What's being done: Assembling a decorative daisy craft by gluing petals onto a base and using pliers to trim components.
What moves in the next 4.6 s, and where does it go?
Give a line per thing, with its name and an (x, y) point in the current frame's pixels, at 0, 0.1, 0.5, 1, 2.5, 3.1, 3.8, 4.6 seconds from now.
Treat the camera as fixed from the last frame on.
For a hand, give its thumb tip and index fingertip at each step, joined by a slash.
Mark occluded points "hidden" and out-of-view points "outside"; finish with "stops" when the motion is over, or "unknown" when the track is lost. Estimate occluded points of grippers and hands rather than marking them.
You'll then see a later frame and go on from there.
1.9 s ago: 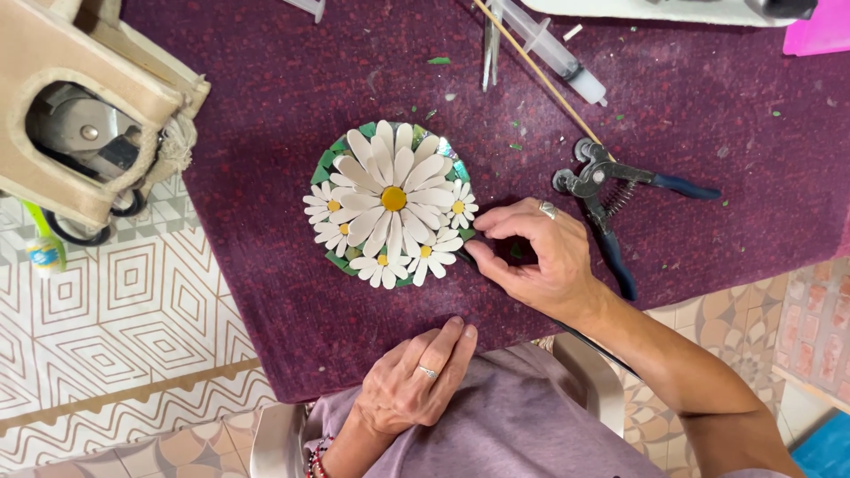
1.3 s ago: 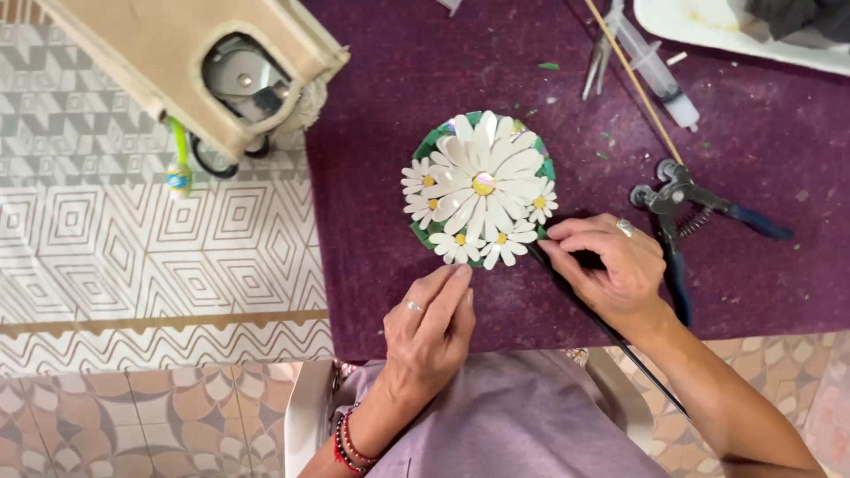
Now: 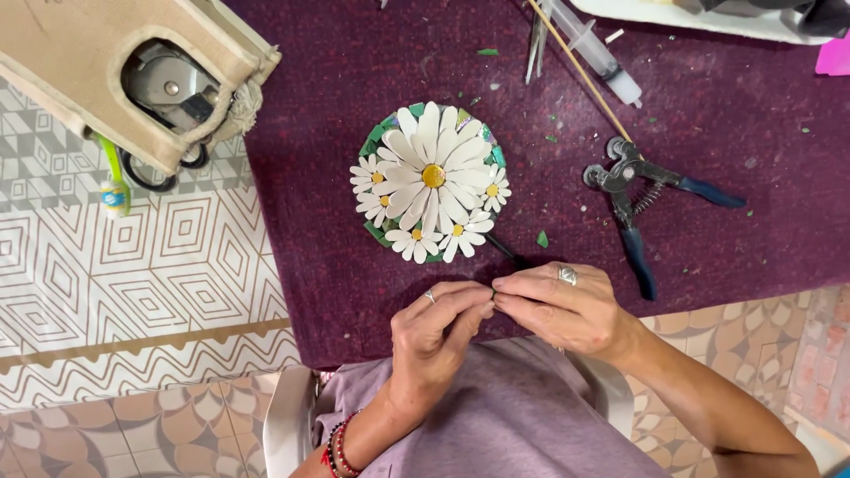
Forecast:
small green tile piece: (494, 293) (492, 296) (465, 267) (461, 263) (464, 271) (462, 254) (462, 255) hidden
left hand: (486, 303)/(491, 295) (483, 304)/(488, 293) (453, 290)/(451, 291) (437, 286)/(440, 285) (446, 277)/(458, 265) (449, 259)/(450, 262) (454, 259)/(446, 264) (450, 256)/(465, 248)
right hand: (502, 307)/(500, 300) (497, 308)/(496, 300) (464, 275)/(470, 275) (453, 262)/(467, 263) (472, 274)/(509, 283) (467, 266)/(504, 237) (466, 266)/(505, 257) (472, 262)/(515, 272)

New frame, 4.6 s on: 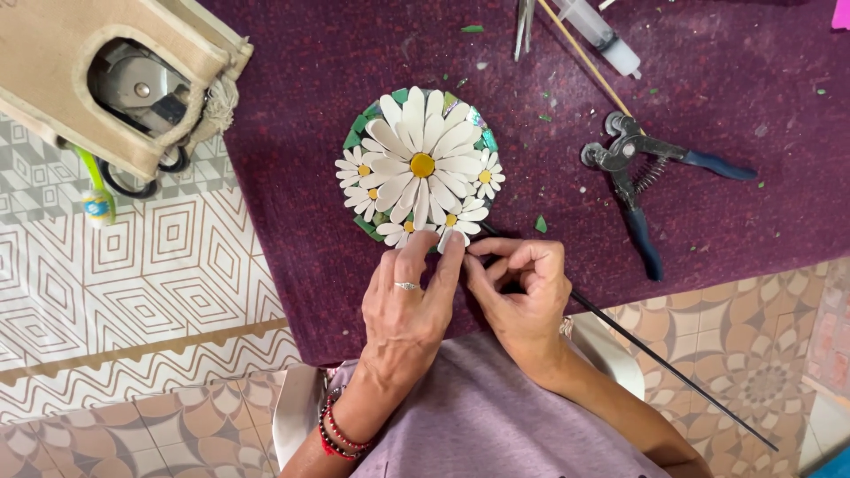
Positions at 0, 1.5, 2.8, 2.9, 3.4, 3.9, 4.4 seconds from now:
small green tile piece: hidden (575, 181) (548, 176) (541, 176) (541, 173) (542, 184) (539, 182)
blue-handled tile nippers: (637, 163) (593, 247) (565, 236) (561, 233) (568, 227) (584, 243) (569, 234)
left hand: (441, 252)/(456, 243) (574, 191)/(569, 161) (547, 185)/(550, 158) (543, 180)/(542, 150) (540, 189)/(534, 160) (539, 192)/(537, 176) (535, 190)/(534, 174)
right hand: (466, 255)/(510, 264) (580, 349)/(585, 340) (551, 333)/(552, 307) (547, 329)/(543, 300) (571, 324)/(549, 295) (597, 362)/(565, 315) (585, 348)/(559, 307)

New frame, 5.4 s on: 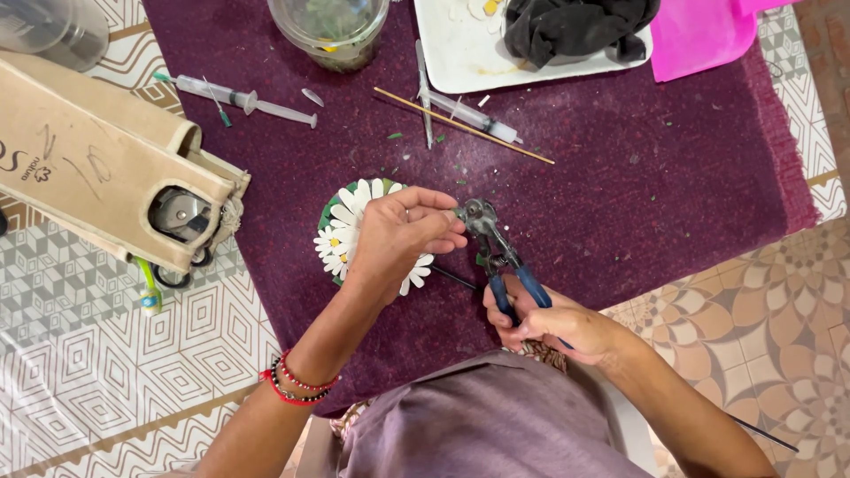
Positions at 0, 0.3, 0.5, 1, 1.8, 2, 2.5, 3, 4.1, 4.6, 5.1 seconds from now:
right hand: (517, 337)/(496, 310) (518, 345)/(501, 313) (517, 343)/(497, 312) (507, 342)/(490, 316) (509, 341)/(487, 312) (508, 343)/(494, 320) (501, 341)/(490, 319) (512, 333)/(490, 312) (515, 344)/(506, 317) (514, 348)/(490, 318) (503, 348)/(488, 324)

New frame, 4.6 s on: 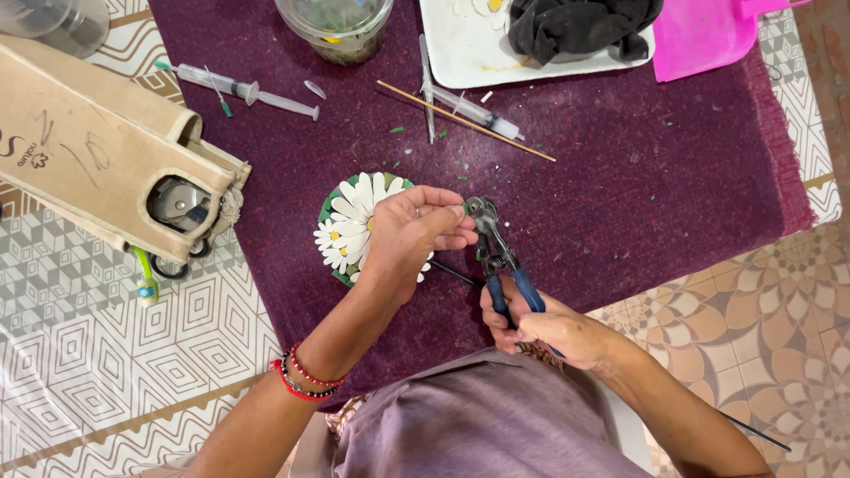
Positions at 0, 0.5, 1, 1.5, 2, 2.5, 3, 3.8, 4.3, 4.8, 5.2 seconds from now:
small green tile piece: (466, 208) (465, 210) (463, 209) (466, 207) hidden hidden hidden (355, 312) (354, 315) (353, 316) (362, 316)
blue-handled tile nippers: (495, 251) (492, 253) (491, 251) (497, 247) (539, 207) (531, 202) stops
plastic glue syringe: (471, 112) (471, 112) (471, 112) (471, 112) (471, 112) (453, 110) (534, 257) (421, 336) (423, 327) (427, 333) (487, 274)
left hand: (462, 212)/(462, 204) (460, 213)/(461, 204) (458, 213)/(458, 204) (463, 214)/(464, 201) (400, 220)/(407, 207) (327, 277)/(327, 263) (339, 317)/(345, 315) (356, 314)/(346, 309) (353, 315)/(344, 309) (354, 316)/(345, 310) (358, 318)/(352, 316)
right hand: (514, 343)/(491, 313) (504, 343)/(488, 318) (497, 333)/(491, 314) (514, 328)/(484, 305) (540, 256)/(578, 204) (484, 127)/(469, 104) (490, 239)/(484, 248) (413, 393)/(408, 376) (416, 378)/(412, 371) (419, 382)/(415, 374) (448, 341)/(452, 325)

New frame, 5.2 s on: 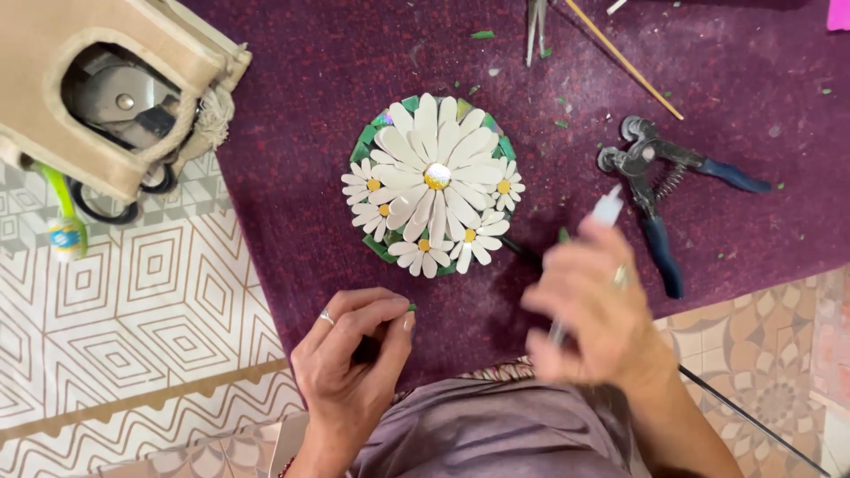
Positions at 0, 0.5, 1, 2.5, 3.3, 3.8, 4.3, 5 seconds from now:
small green tile piece: (412, 307) (461, 302) (483, 291) hidden (479, 259) stops
plastic glue syringe: (584, 263) (637, 208) stops
left hand: (406, 309)/(401, 307) (455, 313)/(440, 291) (467, 312)/(466, 285) (461, 300)/(457, 296) (462, 302)/(463, 297) (449, 307)/(453, 300) (454, 308)/(437, 283) (450, 309)/(445, 282)
right hand: (532, 353)/(533, 329) (472, 322)/(479, 313) (486, 299)/(493, 289) (483, 261)/(487, 260) (480, 262)/(505, 275) (478, 284)/(492, 274) (489, 279)/(478, 261) (477, 268)/(488, 260)

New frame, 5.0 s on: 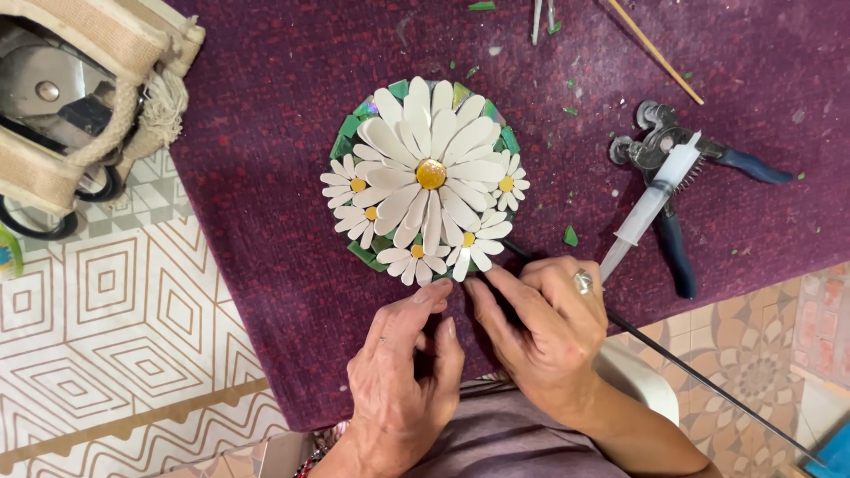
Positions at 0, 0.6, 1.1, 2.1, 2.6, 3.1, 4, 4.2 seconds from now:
left hand: (443, 321)/(438, 293) (444, 320)/(437, 291) (444, 318)/(436, 292) (450, 315)/(445, 308) (451, 328)/(451, 341) (445, 331)/(446, 342) (448, 297)/(460, 286) (474, 275)/(460, 301)
right hand: (473, 273)/(485, 266) (469, 279)/(481, 278) (471, 275)/(480, 276) (477, 281)/(487, 279) (479, 271)/(484, 271) (476, 274)/(483, 271) (479, 279)/(480, 270) (520, 269)/(535, 276)

